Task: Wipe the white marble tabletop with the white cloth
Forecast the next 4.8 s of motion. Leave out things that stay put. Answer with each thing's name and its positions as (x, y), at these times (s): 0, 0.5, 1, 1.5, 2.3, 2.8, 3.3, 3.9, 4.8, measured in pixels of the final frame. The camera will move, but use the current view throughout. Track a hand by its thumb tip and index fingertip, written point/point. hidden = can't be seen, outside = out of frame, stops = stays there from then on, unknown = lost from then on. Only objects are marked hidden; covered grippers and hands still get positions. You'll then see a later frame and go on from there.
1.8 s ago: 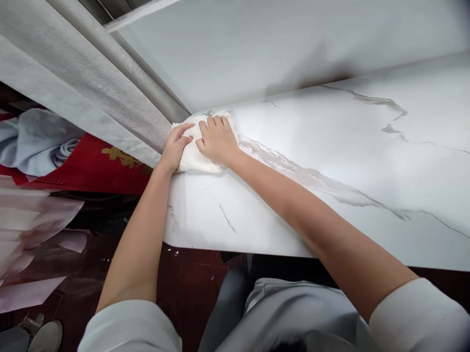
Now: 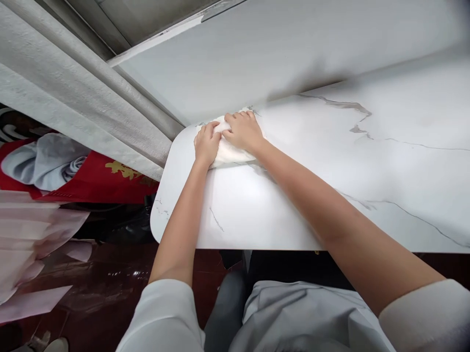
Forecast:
white cloth: (227, 143) (232, 126) (232, 134) (240, 177) (261, 209) (261, 163) (257, 135) (254, 126) (253, 120)
left hand: (216, 135)/(222, 125) (220, 117)/(226, 109) (222, 124)/(228, 114) (229, 167)/(233, 151) (248, 199)/(253, 179) (249, 152)/(255, 138) (250, 126)/(255, 117) (248, 116)/(253, 107) (247, 108)/(252, 101)
right hand: (227, 129)/(227, 125) (231, 111)/(231, 110) (235, 118)/(235, 115) (240, 162)/(239, 156) (262, 200)/(255, 182) (261, 150)/(257, 141) (258, 124)/(257, 118) (258, 112)/(256, 109) (251, 106)/(253, 102)

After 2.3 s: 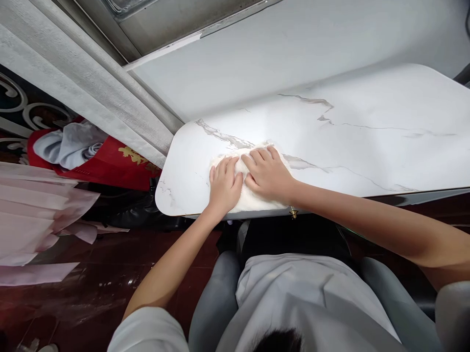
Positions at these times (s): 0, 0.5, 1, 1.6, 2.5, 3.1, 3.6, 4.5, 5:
white cloth: (248, 182) (249, 149) (246, 128) (244, 121) (244, 116) (250, 128) (264, 158) (276, 152) (271, 127)
left hand: (237, 173)/(241, 159) (239, 139)/(244, 129) (240, 120)/(244, 113) (239, 112)/(243, 105) (238, 106)/(242, 101) (242, 119)/(246, 111) (253, 147)/(257, 136) (266, 142)/(268, 131) (262, 118)/(266, 110)
right hand: (248, 173)/(243, 161) (249, 137)/(246, 131) (247, 117)/(246, 113) (247, 108)/(245, 107) (240, 103)/(243, 102) (253, 117)/(251, 113) (267, 146)/(262, 140) (276, 140)/(271, 133) (272, 115)/(268, 110)

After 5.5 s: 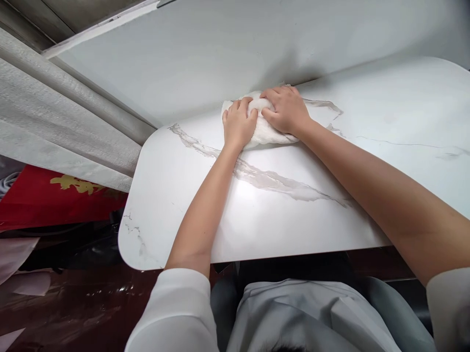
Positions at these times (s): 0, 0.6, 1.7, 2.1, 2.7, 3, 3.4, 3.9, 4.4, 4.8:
white cloth: (261, 121) (258, 113) (274, 153) (297, 198) (320, 216) (310, 179) (304, 149) (300, 125) (296, 114) (294, 112)
left hand: (254, 110)/(257, 102) (249, 101)/(256, 94) (262, 141)/(264, 127) (283, 184)/(281, 162) (313, 197)/(312, 184) (303, 161)/(304, 151) (298, 131)/(301, 122) (293, 110)/(293, 106) (293, 94)/(291, 94) (299, 80)/(293, 90)
right hand: (261, 107)/(257, 102) (256, 98)/(252, 93) (278, 140)/(270, 127) (302, 185)/(289, 166) (325, 194)/(317, 185) (313, 158)/(304, 147) (303, 124)/(298, 120) (297, 104)/(296, 104) (298, 93)/(295, 92) (291, 86)/(294, 89)

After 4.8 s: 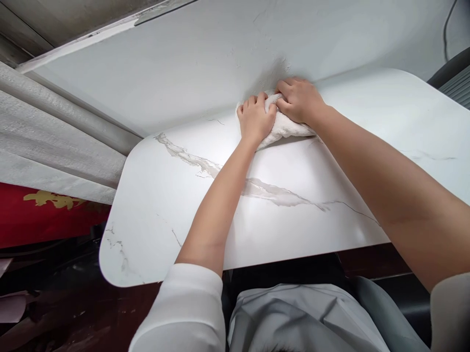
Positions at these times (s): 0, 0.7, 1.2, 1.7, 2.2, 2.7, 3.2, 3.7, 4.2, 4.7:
white cloth: (277, 120) (275, 113) (280, 125) (321, 178) (365, 213) (354, 179) (335, 129) (326, 111) (321, 101) (324, 105)
left hand: (277, 92)/(274, 99) (269, 98)/(271, 95) (272, 114)/(274, 105) (314, 162)/(305, 146) (359, 200)/(345, 172) (351, 163)/(346, 144) (333, 111)/(333, 104) (335, 87)/(327, 85) (318, 84)/(321, 80) (319, 89)/(317, 82)
right hand: (271, 96)/(275, 98) (270, 93)/(265, 94) (283, 109)/(278, 106) (327, 158)/(311, 148) (373, 194)/(353, 176) (363, 156)/(347, 146) (343, 110)/(335, 106) (335, 90)/(328, 89) (330, 79)/(322, 81) (333, 87)/(324, 85)

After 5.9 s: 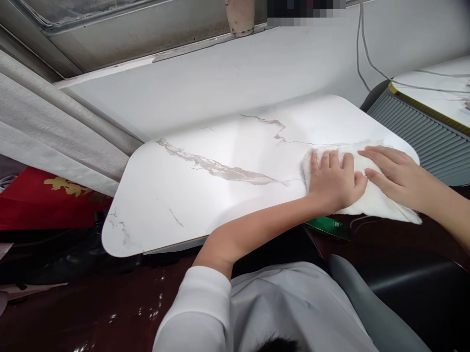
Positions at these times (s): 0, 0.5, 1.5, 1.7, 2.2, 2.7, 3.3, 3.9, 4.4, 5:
white cloth: (358, 184) (375, 174) (334, 116) (330, 113) (326, 107) (324, 107) (321, 138) (323, 181) (304, 158) (274, 121)
left hand: (357, 173)/(352, 160) (372, 160)/(368, 152) (328, 105)/(326, 100) (325, 100)/(323, 95) (320, 95)/(320, 92) (319, 95)/(317, 92) (318, 125)/(315, 117) (321, 172)/(316, 156) (298, 147)/(299, 138) (275, 106)/(276, 105)
right hand: (367, 173)/(353, 152) (379, 159)/(366, 138) (334, 101)/(330, 98) (328, 94)/(327, 95) (327, 91)/(325, 90) (327, 93)/(324, 90) (327, 124)/(324, 116) (326, 171)/(318, 149) (305, 144)/(300, 136) (274, 107)/(273, 105)

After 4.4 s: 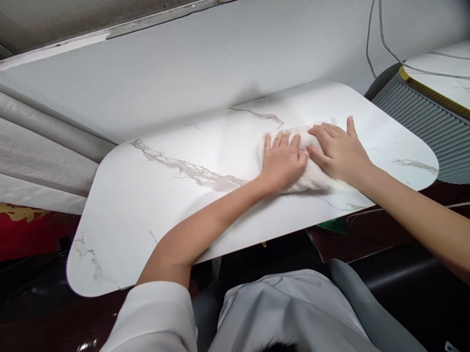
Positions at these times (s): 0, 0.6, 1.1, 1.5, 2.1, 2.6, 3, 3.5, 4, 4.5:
white cloth: (307, 161) (271, 115) (269, 114) (271, 135) (286, 198) (270, 189) (238, 151) (229, 131) (225, 124) (229, 132)
left hand: (301, 149)/(301, 137) (271, 97)/(272, 96) (264, 101)/(269, 94) (262, 125)/(264, 115) (281, 190)/(276, 167) (264, 179)/(263, 160) (229, 137)/(233, 128) (224, 120)/(224, 110) (218, 113)/(224, 109) (219, 124)/(224, 115)
right hand: (309, 146)/(302, 134) (270, 99)/(269, 95) (272, 100)/(269, 96) (272, 122)/(270, 115) (287, 188)/(283, 164) (270, 176)/(265, 158) (234, 135)/(236, 128) (220, 115)/(227, 112) (219, 106)/(227, 105) (223, 115)/(228, 113)

